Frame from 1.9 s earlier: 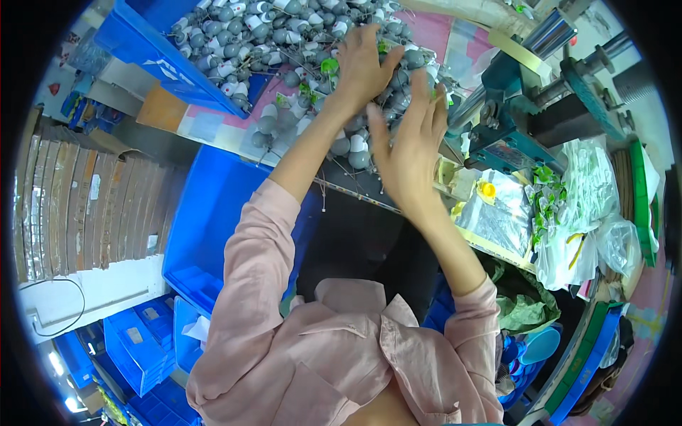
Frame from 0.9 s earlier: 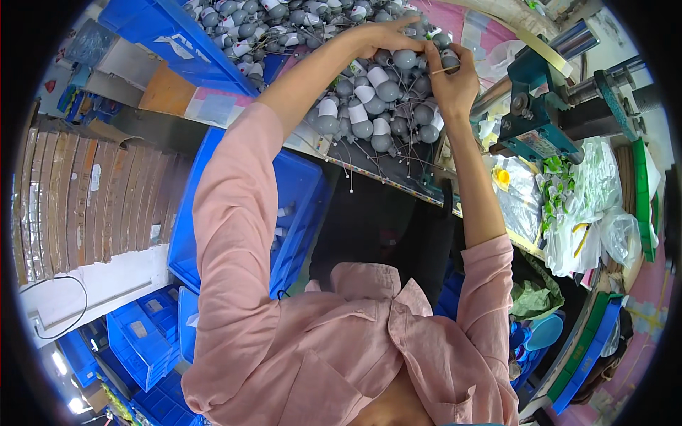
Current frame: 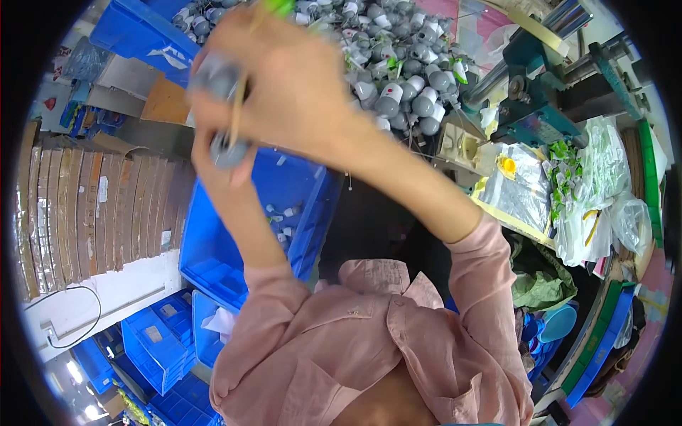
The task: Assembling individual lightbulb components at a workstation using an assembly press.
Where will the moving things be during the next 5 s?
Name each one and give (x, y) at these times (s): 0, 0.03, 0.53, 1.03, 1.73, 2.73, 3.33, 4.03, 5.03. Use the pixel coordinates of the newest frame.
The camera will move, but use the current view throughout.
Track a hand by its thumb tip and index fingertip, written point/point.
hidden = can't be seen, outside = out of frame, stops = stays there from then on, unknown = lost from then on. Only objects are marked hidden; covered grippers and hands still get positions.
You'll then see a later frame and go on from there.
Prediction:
thin wooden stick: (239, 101) (223, 119) (256, 214) (413, 112) (413, 98) (375, 51) (290, 12) hidden (397, 168)
bunch of gray and white bulbs: (222, 101) (211, 128) (269, 233) hidden hidden hidden hidden hidden hidden
bunch of gray and white bulbs: hidden hidden hidden (358, 101) (369, 93) (354, 69) (288, 50) (238, 216) hidden
left hand: (244, 103)/(231, 79) (218, 130)/(214, 109) (269, 222)/(273, 213) (317, 89)/(289, 75) (364, 81)/(347, 53) (335, 58)/(325, 34) (252, 52)/(270, 31) (224, 231)/(229, 217) (315, 187)/(307, 184)
right hand: (218, 88)/(236, 57) (201, 122)/(215, 89) (241, 226)/(248, 203) (382, 97)/(422, 84) (385, 80)/(420, 72) (358, 37)/(379, 29) (284, 2)/outside (221, 221)/(221, 205) (373, 143)/(373, 139)

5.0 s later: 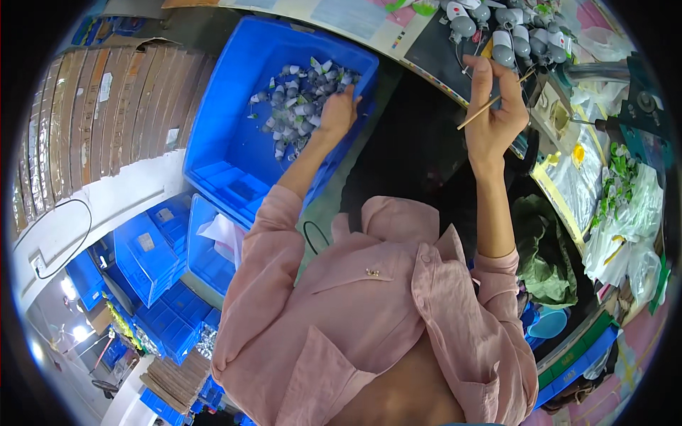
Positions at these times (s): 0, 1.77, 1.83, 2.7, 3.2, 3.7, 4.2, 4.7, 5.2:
thin wooden stick: (492, 102) (511, 58) (511, 57) (538, 24) (270, 92) (341, 88) (497, 26) (494, 49) (313, 112)
bunch of gray and white bulbs: hidden (482, 27) (482, 26) (522, 1) (273, 53) hidden hidden hidden hidden
bunch of gray and white bulbs: hidden hidden hidden hidden hidden (534, 14) (527, 7) (500, 25) (333, 60)
left hand: (359, 97)/(350, 92) (491, 22)/outside (489, 22)/outside outside (258, 93)/(258, 70) (294, 104)/(286, 101) (505, 4)/outside (470, 32)/(465, 13) (288, 101)/(305, 83)
right hand: (474, 63)/(472, 60) (494, 30)/(517, 33) (495, 29)/(519, 33) outside (265, 90)/(261, 70) (355, 43)/(374, 19) (503, 20)/(531, 20) (486, 34)/(508, 31) (306, 98)/(315, 77)

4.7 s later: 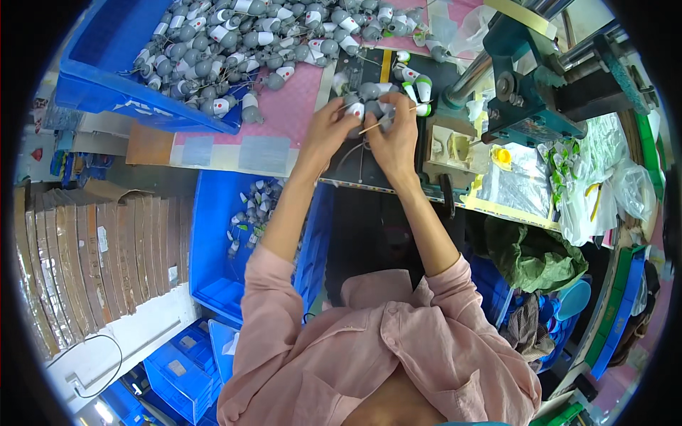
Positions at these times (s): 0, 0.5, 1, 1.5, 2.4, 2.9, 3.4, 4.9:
thin wooden stick: (382, 122) (270, 244) (391, 93) (392, 111) (394, 153) (284, 218) (357, 178) (373, 225)
bunch of gray and white bulbs: (371, 103) (268, 198) hidden hidden hidden hidden hidden hidden
gray and white bulb with cord: hidden (422, 80) (428, 77) (412, 93) (375, 132) (265, 215) hidden hidden
small bunch of gray and white bulbs: hidden hidden (414, 28) (422, 40) (343, 123) (249, 236) hidden hidden
gray and white bulb with cord: hidden hidden hidden hidden (383, 27) (383, 27) (382, 14) (274, 231)
left hand: (359, 119)/(350, 100) (253, 235)/(261, 214) (264, 164)/(260, 158) (426, 45)/(439, 22) (316, 132)/(323, 125) (257, 245)/(257, 234) (407, 22)/(388, 6) (278, 203)/(273, 188)
right hand: (369, 114)/(385, 98) (261, 234)/(261, 217) (401, 78)/(414, 71) (358, 148)/(358, 136) (363, 145)/(381, 150) (267, 226)/(279, 218) (336, 169)/(351, 177) (346, 217)/(364, 226)

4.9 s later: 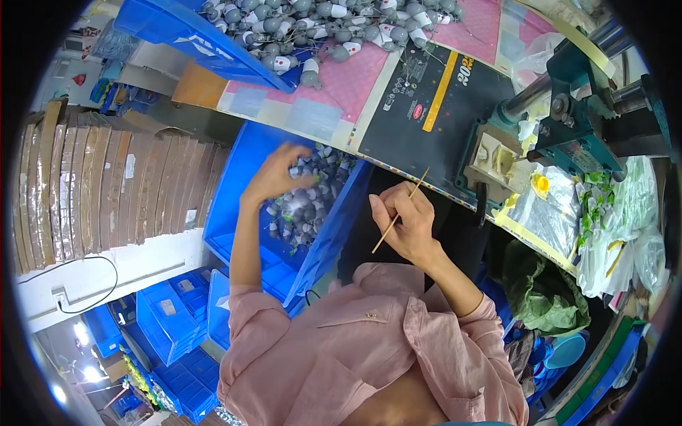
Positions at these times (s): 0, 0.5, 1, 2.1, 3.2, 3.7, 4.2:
thin wooden stick: (400, 211) (560, 216) (566, 208) (562, 190) (541, 170) (594, 213) (646, 280)
gray and white bulb with cord: (310, 72) (326, 87) (435, 157) (458, 166) hidden (473, 159) (475, 155)
green and white tag: hidden hidden (570, 181) (502, 156) stops
left hand: (311, 170)/(309, 155) (328, 87)/(315, 75) (435, 122)/(439, 124) (477, 165)/(473, 162) (486, 204)/(492, 195) (496, 161)/(490, 154) (492, 159)/(489, 153)
right hand: (375, 196)/(390, 210) (566, 195)/(568, 196) (567, 185)/(575, 177) (555, 175)/(551, 182) (522, 155)/(513, 161) (593, 147)/(596, 141) (644, 177)/(645, 174)

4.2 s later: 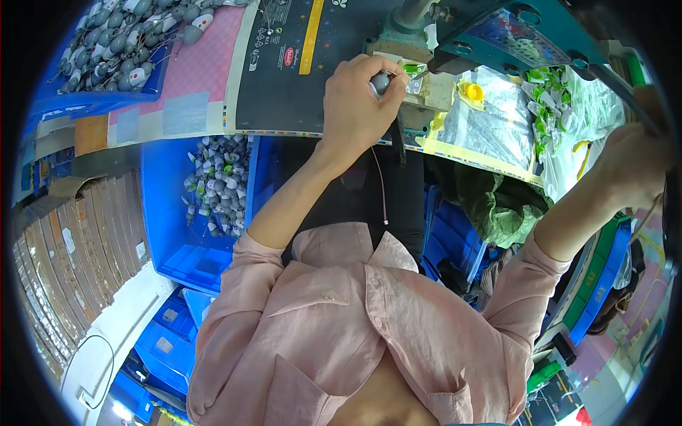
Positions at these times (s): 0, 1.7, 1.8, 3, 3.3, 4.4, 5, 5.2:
thin wooden stick: (645, 218) hidden hidden (507, 102) (515, 98) hidden hidden (604, 226)
gray and white bulb with cord: (379, 83) (323, 80) stops
gray and white bulb with cord: hidden hidden hidden outside (312, 7) (367, 85) (378, 78) (384, 80)
green and white tag: hidden (551, 103) (550, 97) (414, 76) stops
metal press lever with red knob: (631, 104) hidden hidden hidden hidden hidden hidden (585, 213)
left hand: (403, 82)/(398, 76) outside outside outside outside (397, 85)/(390, 79) (409, 78)/(397, 75) (405, 80)/(394, 75)
right hand: (624, 83)/(625, 81) (536, 116)/(540, 101) (537, 115)/(541, 98) (506, 83)/(490, 95) (510, 77)/(490, 86) (454, 60)/(437, 79) unknown

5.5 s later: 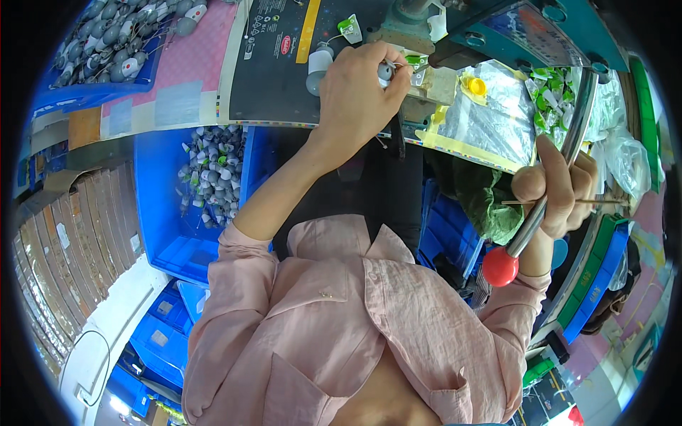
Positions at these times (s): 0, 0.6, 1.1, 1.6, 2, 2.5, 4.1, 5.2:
thin wooden stick: (567, 201) (533, 135) (518, 114) (419, 139) (457, 111) (499, 82) hidden hidden
gray and white bulb with cord: (385, 73) (382, 73) (289, 70) stops
gray and white bulb with cord: hidden hidden hidden outside outside (335, 102) (381, 72) (388, 77)
green and white tag: (417, 67) (415, 61) (325, 24) stops
green and white tag: hidden hidden (558, 87) (411, 65) (414, 66) (414, 66) (414, 66) (420, 60)
left hand: (407, 73)/(396, 66) (411, 74)/(402, 67) (306, 3)/outside outside outside (367, 64)/(371, 60) (400, 66)/(387, 60) (415, 75)/(408, 68)
right hand: (514, 162)/(541, 137) (585, 31)/(585, 27) (532, 93)/(534, 78) (419, 87)/(421, 70) (507, 73)/(495, 83) (505, 68)/(483, 73) unknown

